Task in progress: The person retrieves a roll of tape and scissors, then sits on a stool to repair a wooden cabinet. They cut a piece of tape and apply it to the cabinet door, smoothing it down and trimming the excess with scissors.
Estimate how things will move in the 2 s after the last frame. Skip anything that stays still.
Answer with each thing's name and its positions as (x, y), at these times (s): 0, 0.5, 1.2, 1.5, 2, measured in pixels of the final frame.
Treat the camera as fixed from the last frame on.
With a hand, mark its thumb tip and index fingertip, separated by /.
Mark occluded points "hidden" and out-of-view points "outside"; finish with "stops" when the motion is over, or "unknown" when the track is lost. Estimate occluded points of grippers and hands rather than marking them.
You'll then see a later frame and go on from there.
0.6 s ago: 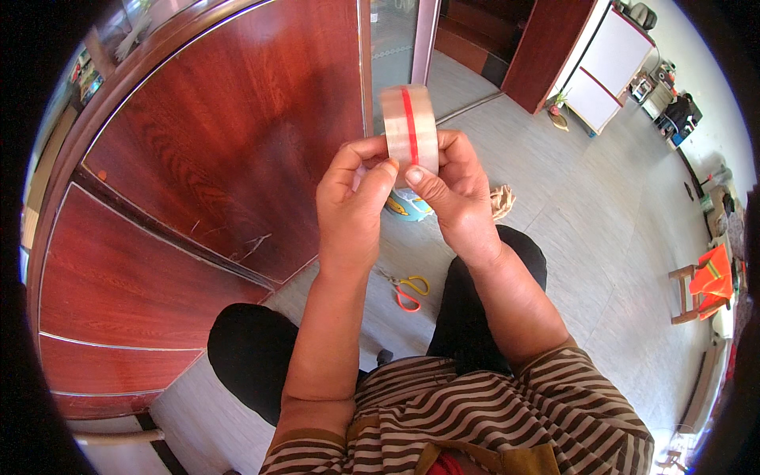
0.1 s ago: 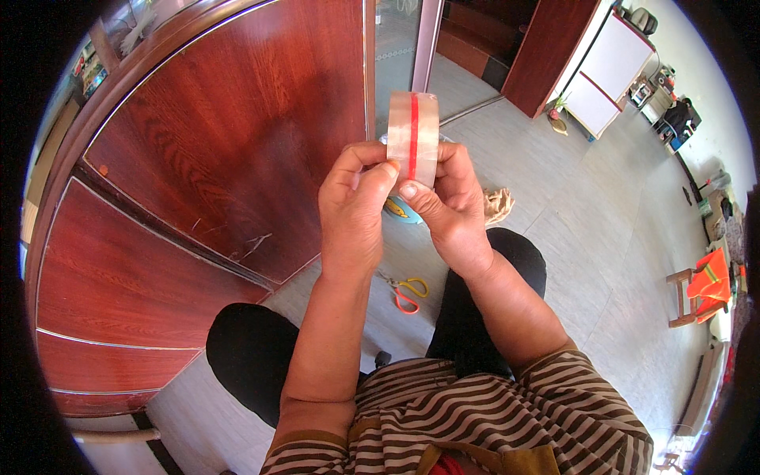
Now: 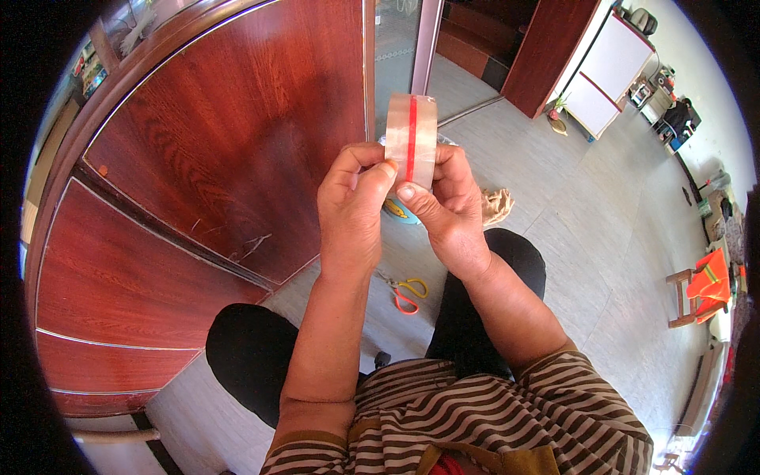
clear tape roll with red stripe: (411, 141) (416, 144) (403, 152) (410, 148) (377, 156)
left hand: (380, 166)/(389, 156) (388, 159)/(397, 151) (382, 170)/(393, 169) (390, 163)/(401, 156) (379, 189)/(380, 162)
right hand: (398, 188)/(410, 159) (402, 180)/(414, 152) (384, 200)/(400, 169) (393, 191)/(404, 160) (412, 168)/(389, 137)

